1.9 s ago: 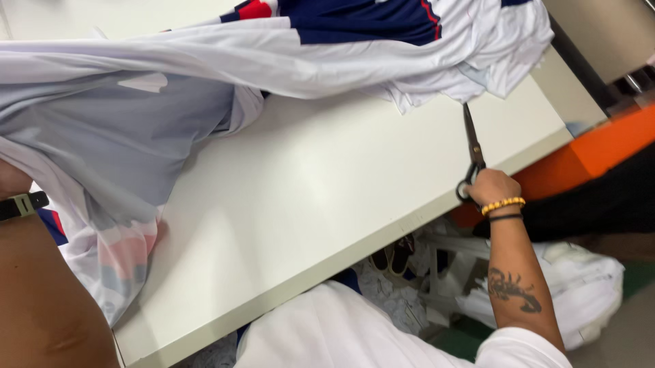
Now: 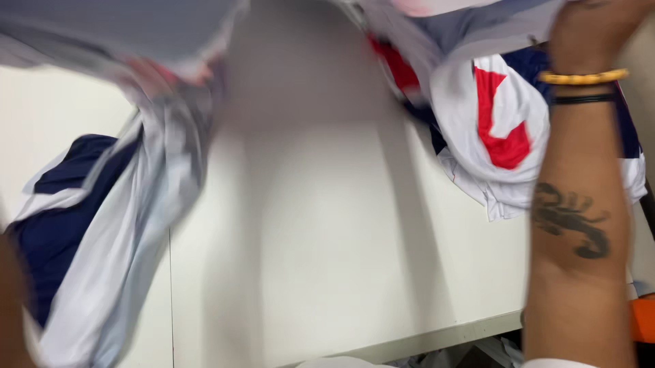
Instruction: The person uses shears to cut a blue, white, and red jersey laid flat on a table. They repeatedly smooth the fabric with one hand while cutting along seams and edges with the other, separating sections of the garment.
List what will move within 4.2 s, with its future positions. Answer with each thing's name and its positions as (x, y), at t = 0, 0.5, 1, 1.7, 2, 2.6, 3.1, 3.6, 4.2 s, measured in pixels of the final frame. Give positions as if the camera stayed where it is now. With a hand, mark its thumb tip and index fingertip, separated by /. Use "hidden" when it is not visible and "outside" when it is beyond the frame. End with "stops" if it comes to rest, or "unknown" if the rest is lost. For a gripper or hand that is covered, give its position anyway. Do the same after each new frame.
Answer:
black tailor's shears: hidden (571, 324) (571, 324) (571, 324) (571, 324) (571, 324) (571, 324) (571, 324) (558, 312)
blue, white and red jersey fabric: (174, 92) (306, 149) (288, 236) (253, 232) (247, 241) (295, 271) (288, 288) (312, 271) (283, 297)
right hand: (543, 47)/(546, 26) (615, 241)/(619, 230) (490, 308)/(518, 280) (438, 319)/(440, 315) (496, 312)/(499, 310) outside (450, 367)/(452, 363) (553, 360)/(549, 357) (531, 337)/(546, 340)

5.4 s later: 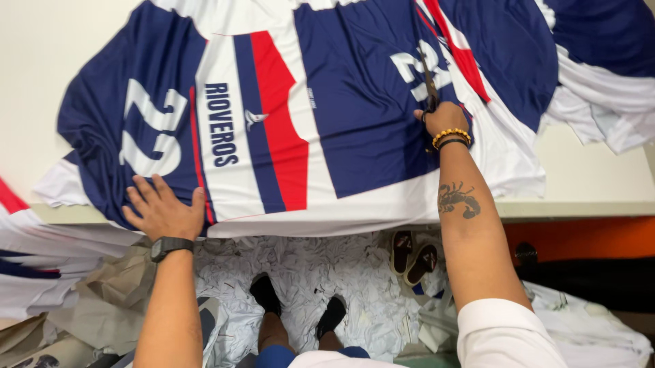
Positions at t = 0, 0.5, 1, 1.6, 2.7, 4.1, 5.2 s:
black tailor's shears: (431, 90) (448, 218) outside outside (376, 367) (373, 366) (363, 318)
blue, white and red jersey fabric: (302, 118) (293, 146) (305, 196) (320, 232) (305, 207) (323, 238) (322, 229)
left hand: (199, 190)/(152, 175) (204, 210)/(163, 196) (322, 236)/(325, 226) (347, 313)/(344, 310) (334, 263)/(332, 255) (344, 321)/(344, 323) (351, 330)/(351, 333)
right hand: (415, 114)/(436, 120) (424, 248)/(434, 244) outside outside outside outside (365, 342)/(365, 326)

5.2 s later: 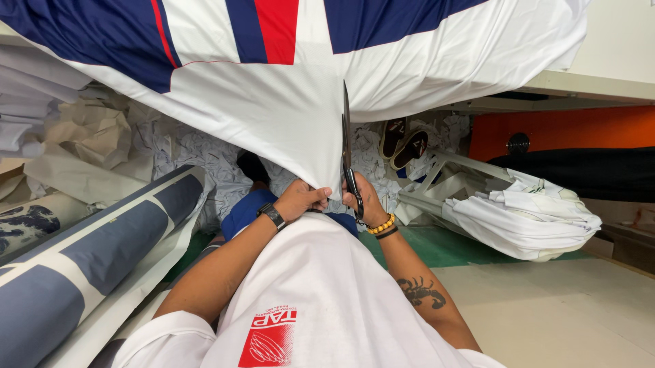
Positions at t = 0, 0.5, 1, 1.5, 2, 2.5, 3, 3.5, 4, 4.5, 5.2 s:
black tailor's shears: (347, 155) (348, 152) (346, 157) (346, 142) (346, 137) (348, 138) (347, 143) (350, 118) (347, 114) (346, 113) (345, 90)
blue, white and red jersey fabric: (307, 56) (311, 55) (311, 55) (313, 52) (314, 56) (316, 59) (310, 45) (313, 34) (313, 31) (313, 27) (315, 16)
left hand: (330, 189)/(329, 194) (330, 191)/(328, 196) (332, 193)/(328, 200) (330, 204)/(327, 207) (333, 205)/(330, 200) (332, 205)/(325, 205) (321, 188)/(309, 179) (305, 47)/outside stops
right hand: (344, 197)/(345, 188) (344, 192)/(343, 185) (341, 194)/(346, 192) (346, 184)/(344, 182) (343, 175)/(340, 176) (341, 176)/(347, 183) (343, 179)/(345, 185) (349, 151)/(352, 170) (345, 145)/(349, 164) (348, 144)/(347, 164) (350, 114)/(348, 139)

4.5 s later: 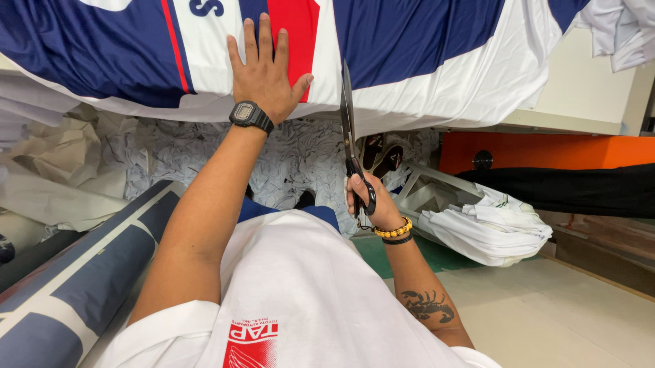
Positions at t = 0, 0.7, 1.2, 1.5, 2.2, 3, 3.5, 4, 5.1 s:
black tailor's shears: (350, 143) (350, 121) (349, 122) (349, 126) (349, 95) (458, 6) outside (405, 76) outside
blue, white and red jersey fabric: (317, 56) (319, 46) (318, 44) (320, 42) (316, 30) outside outside outside outside
left hand: (309, 75)/(280, 28) (310, 76)/(281, 28) (310, 77)/(281, 30) (310, 77)/(282, 30) (313, 75)/(285, 27) outside outside outside outside
right hand: (353, 174)/(349, 190) (356, 145)/(350, 166) (352, 147)/(351, 169) (352, 148)/(351, 170) (357, 117)/(350, 143) (437, 49)/(467, 37) (456, 11)/(476, 18) (400, 108)/(391, 109) outside

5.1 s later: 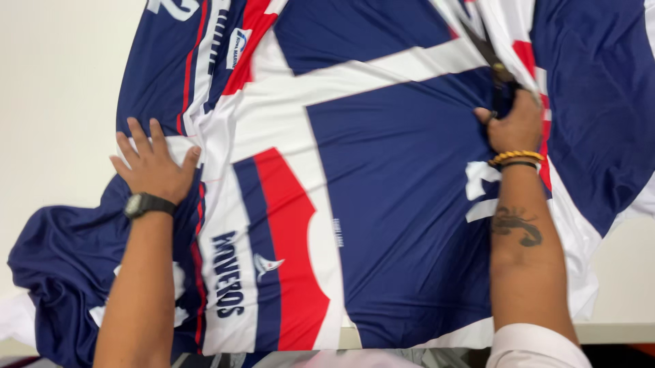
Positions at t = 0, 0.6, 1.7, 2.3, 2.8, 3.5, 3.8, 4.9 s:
black tailor's shears: (498, 70) (547, 138) (507, 197) (495, 200) (460, 88) (496, 113) (511, 124) outside
blue, white and red jersey fabric: (312, 174) (352, 149) (338, 239) (358, 229) (348, 169) (370, 184) (379, 190) (359, 199)
left hand: (200, 152)/(153, 122) (227, 30)/(211, 15) (164, 145)/(139, 136) (282, 247)/(263, 218) (303, 93)/(301, 82) unknown
right hand: (476, 113)/(512, 90) (517, 167)/(554, 163) (482, 234)/(521, 220) (473, 234)/(507, 218) (449, 124)/(476, 106) unknown

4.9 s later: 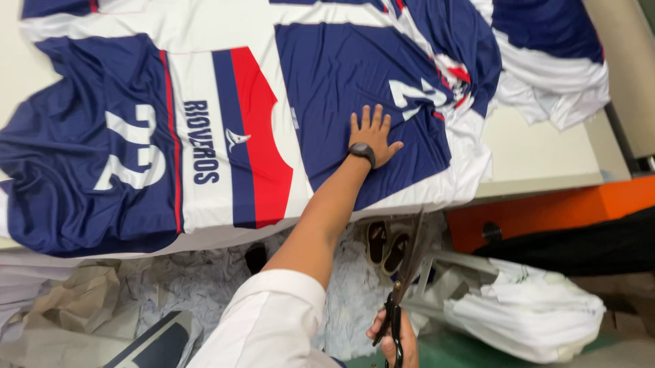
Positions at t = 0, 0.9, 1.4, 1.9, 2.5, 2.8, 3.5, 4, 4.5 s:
black tailor's shears: (397, 294) (332, 264) (345, 255) (338, 250) (330, 221) (330, 218) (328, 210) (325, 198) (323, 193)
blue, white and red jersey fabric: (276, 118) (274, 152) (284, 155) (286, 163) (288, 172) (288, 169) (296, 165) (299, 160) (298, 158)
left hand: (401, 147)/(388, 118) (306, 216)/(298, 201) (318, 225)/(309, 213) (315, 214)/(308, 214) (315, 214)/(308, 215) (315, 213)/(308, 213) (299, 174)/(279, 138) stops
right hand: (389, 332)/(381, 313) (344, 292)/(335, 299) (350, 290)/(346, 293) (342, 278)/(342, 286) (334, 247)/(332, 258) (333, 245)/(335, 259) (334, 233)/(332, 249) (328, 222)/(329, 240) (330, 213)/(328, 231)

